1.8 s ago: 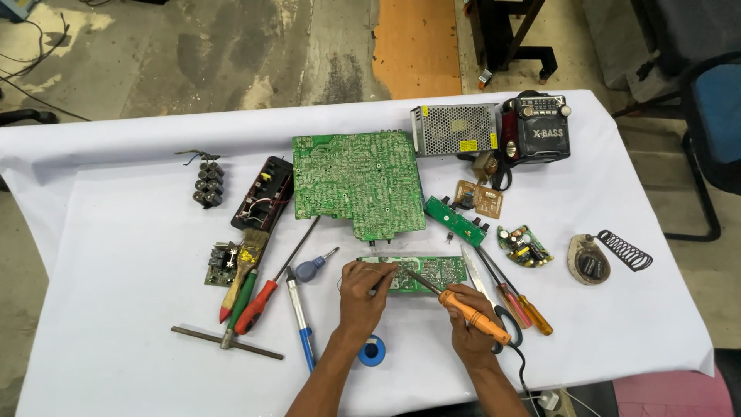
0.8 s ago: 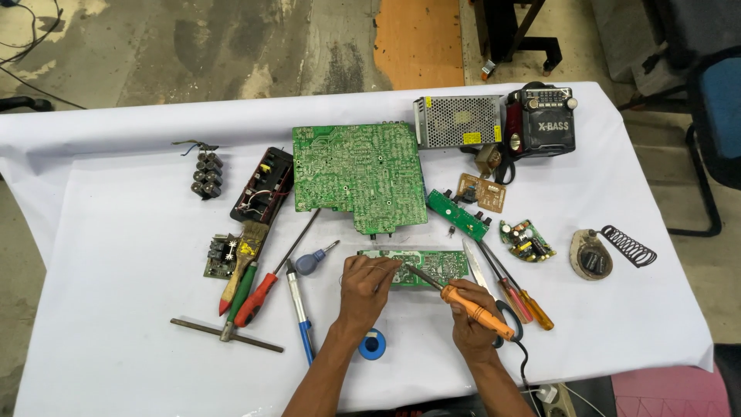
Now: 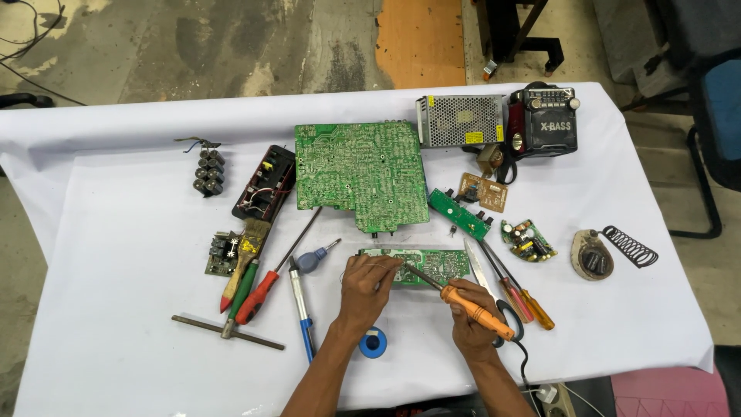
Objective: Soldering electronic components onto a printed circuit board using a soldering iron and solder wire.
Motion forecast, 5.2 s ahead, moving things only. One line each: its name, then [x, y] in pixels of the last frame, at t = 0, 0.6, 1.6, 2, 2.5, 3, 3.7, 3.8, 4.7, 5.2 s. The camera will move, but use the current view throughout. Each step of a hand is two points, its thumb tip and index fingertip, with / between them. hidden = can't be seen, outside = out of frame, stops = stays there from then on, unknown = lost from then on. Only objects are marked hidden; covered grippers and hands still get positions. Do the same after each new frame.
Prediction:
orange-handled soldering iron: [465, 305] [467, 305] [465, 303] [468, 304] [467, 304] [461, 288] [426, 284] [426, 284] [457, 294] [467, 300]
right hand: [458, 305]/[460, 292] [460, 307]/[461, 294] [458, 302]/[460, 291] [463, 304]/[464, 292] [461, 304]/[463, 292] [451, 299]/[461, 265] [407, 276]/[406, 275] [407, 275]/[406, 273] [450, 308]/[448, 272] [463, 302]/[464, 292]

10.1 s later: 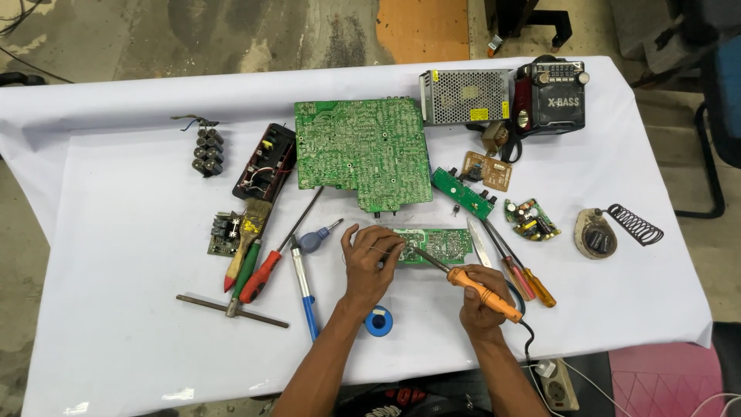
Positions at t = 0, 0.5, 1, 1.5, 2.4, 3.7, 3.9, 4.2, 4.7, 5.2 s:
right hand: [469, 286]/[468, 277] [467, 281]/[468, 275] [467, 285]/[469, 278] [468, 283]/[469, 276] [468, 284]/[468, 276] [474, 289]/[475, 284] [480, 293]/[482, 282] [481, 290]/[485, 281] [475, 292]/[477, 280] [475, 297]/[478, 284]

